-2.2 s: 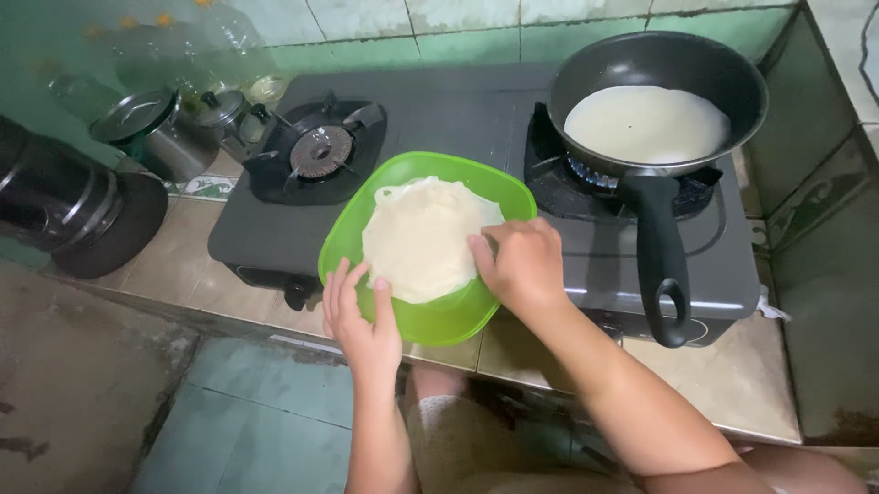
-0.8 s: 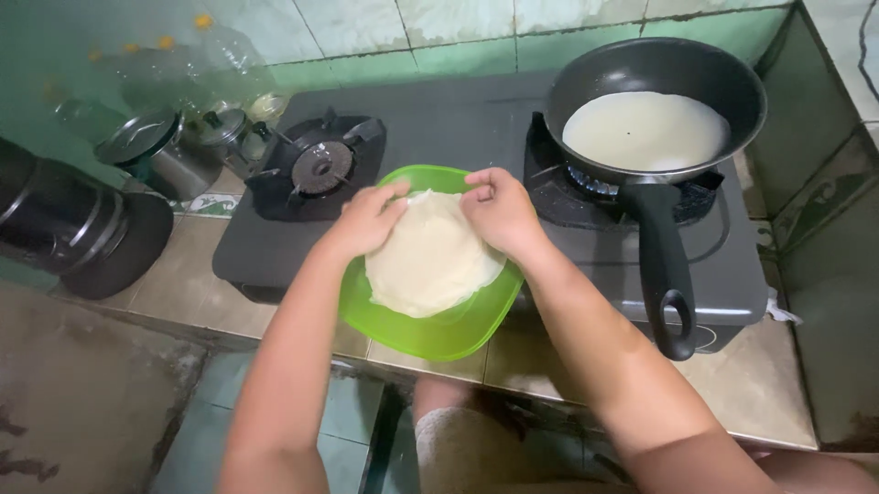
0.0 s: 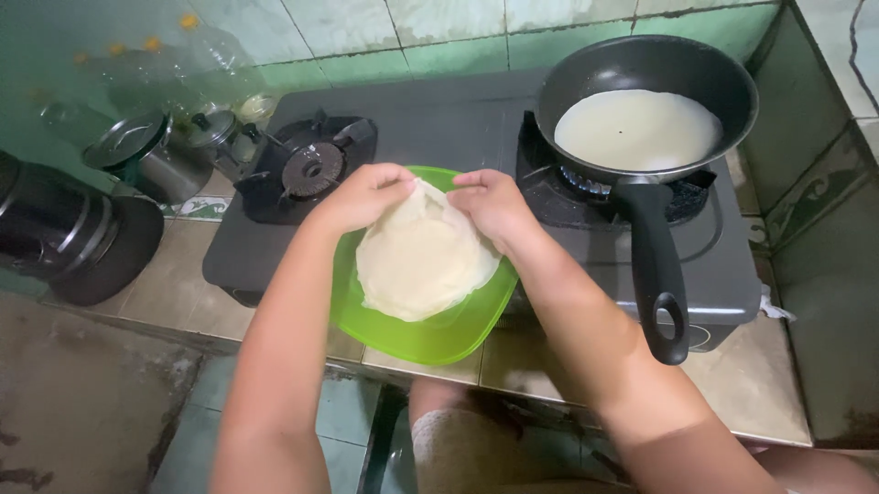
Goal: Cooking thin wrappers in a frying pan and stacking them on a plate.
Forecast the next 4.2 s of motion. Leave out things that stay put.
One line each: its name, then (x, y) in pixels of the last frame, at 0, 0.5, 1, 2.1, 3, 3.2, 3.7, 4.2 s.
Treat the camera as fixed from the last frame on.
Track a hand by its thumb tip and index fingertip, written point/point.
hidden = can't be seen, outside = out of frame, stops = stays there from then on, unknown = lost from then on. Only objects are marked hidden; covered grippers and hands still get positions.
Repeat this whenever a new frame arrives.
left hand: (412, 188)/(418, 189) (413, 195)/(432, 189) (412, 198)/(434, 180) (417, 198)/(434, 181) (422, 197)/(443, 175) (420, 196)/(433, 182) (419, 199)/(420, 195) (395, 208)/(402, 201)
right hand: (449, 194)/(453, 182) (435, 222)/(450, 222) (435, 213)/(442, 216) (446, 208)/(447, 184) (459, 200)/(455, 193) (452, 207)/(450, 202) (445, 206)/(444, 204) (417, 197)/(432, 196)

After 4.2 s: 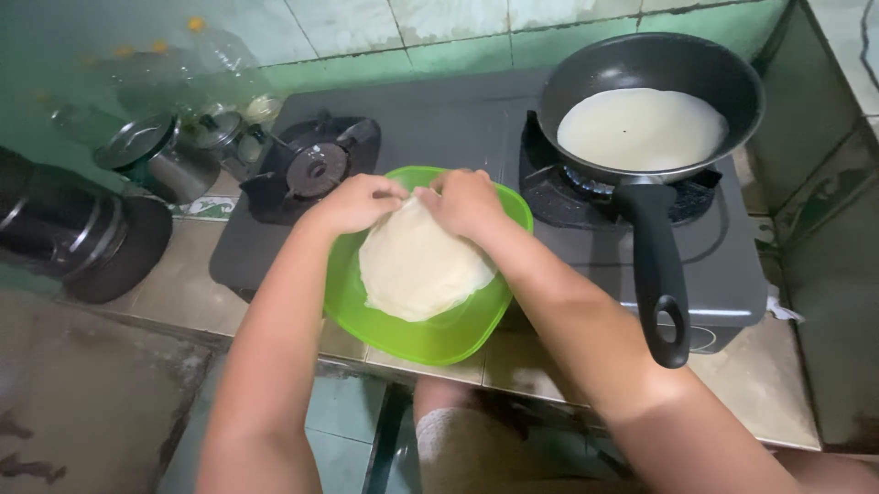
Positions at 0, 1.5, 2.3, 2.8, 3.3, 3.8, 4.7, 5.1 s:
left hand: (399, 205)/(406, 198) (401, 196)/(408, 181) (389, 329)/(374, 305) (418, 356)/(386, 325) (635, 424)/(627, 417) (867, 398)/outside outside outside
right hand: (421, 194)/(436, 193) (448, 205)/(449, 203) (436, 276)/(435, 271) (457, 336)/(463, 321) (737, 417)/(741, 410) outside outside outside

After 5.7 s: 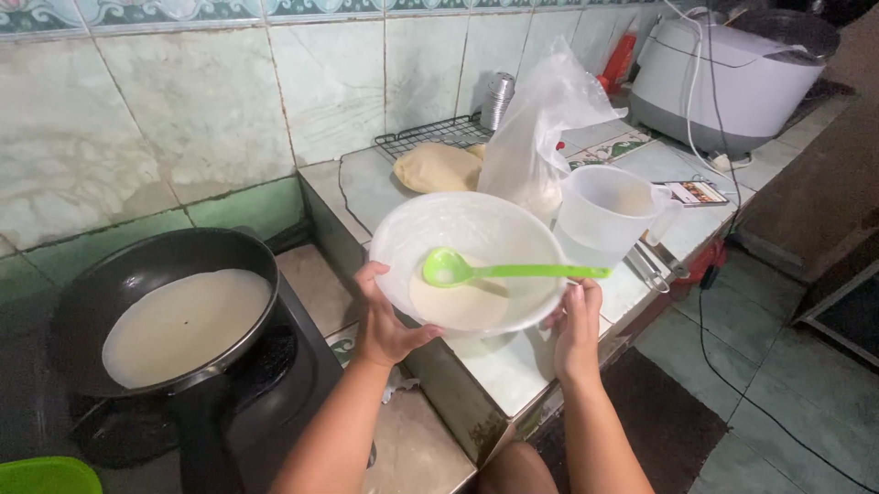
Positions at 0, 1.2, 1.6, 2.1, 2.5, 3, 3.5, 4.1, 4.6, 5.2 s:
white plastic mixing bowl: (468, 265) (480, 273) (465, 267) (449, 248) (445, 237) (448, 237) (449, 240) (450, 244) (453, 254) (468, 264)
green plastic ladle: (511, 270) (511, 270) (511, 270) (445, 197) (465, 187) (495, 199) (456, 225) (483, 187) (481, 224) (497, 272)
left hand: (440, 328)/(387, 266) (432, 336)/(389, 267) (429, 329)/(378, 264) (435, 313)/(372, 260) (439, 310)/(370, 260) (447, 314)/(377, 264) (445, 312)/(376, 264) (429, 311)/(368, 259) (414, 314)/(370, 256) (384, 295)/(358, 246)
right hand: (576, 289)/(573, 270) (586, 300)/(570, 260) (570, 280)/(564, 248) (473, 164)/(460, 172) (496, 158)/(492, 163) (494, 158)/(495, 164) (484, 170)/(476, 181) (518, 139)/(519, 141) (530, 151)/(510, 171) (596, 274)/(561, 258)

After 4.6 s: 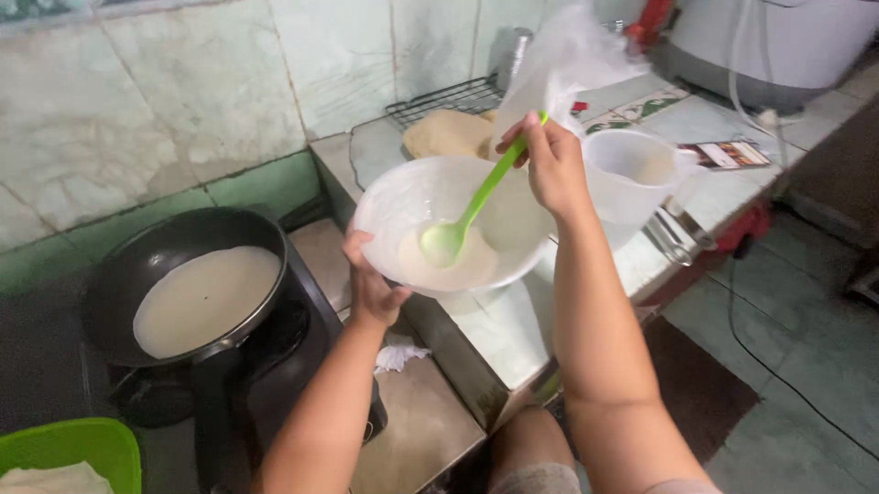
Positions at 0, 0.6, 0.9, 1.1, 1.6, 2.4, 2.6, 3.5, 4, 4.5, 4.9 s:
white plastic mixing bowl: (450, 226) (467, 237) (460, 239) (460, 239) (460, 239) (455, 235) (455, 239) (459, 238) stops
green plastic ladle: (481, 195) (497, 244) (497, 244) (497, 244) (497, 244) (497, 244) (487, 238) (482, 220) (474, 268) (498, 220) (452, 237)
left hand: (410, 288)/(368, 230) (379, 269)/(356, 220) (371, 279)/(352, 220) (370, 279)/(351, 222) (379, 280)/(365, 222) (427, 306)/(366, 231) (433, 308)/(372, 239) (437, 306)/(373, 249) (438, 301)/(374, 251) (444, 305)/(378, 251) (435, 303)/(375, 248)
right hand: (531, 115)/(511, 138) (602, 245)/(567, 228) (569, 245)/(566, 245) (560, 248)/(553, 248) (562, 249)/(558, 261) (554, 239)/(564, 212) (537, 227)/(536, 213) (476, 231)/(484, 218) (508, 268)/(522, 263) (499, 241)/(492, 222) (480, 256)/(469, 259)

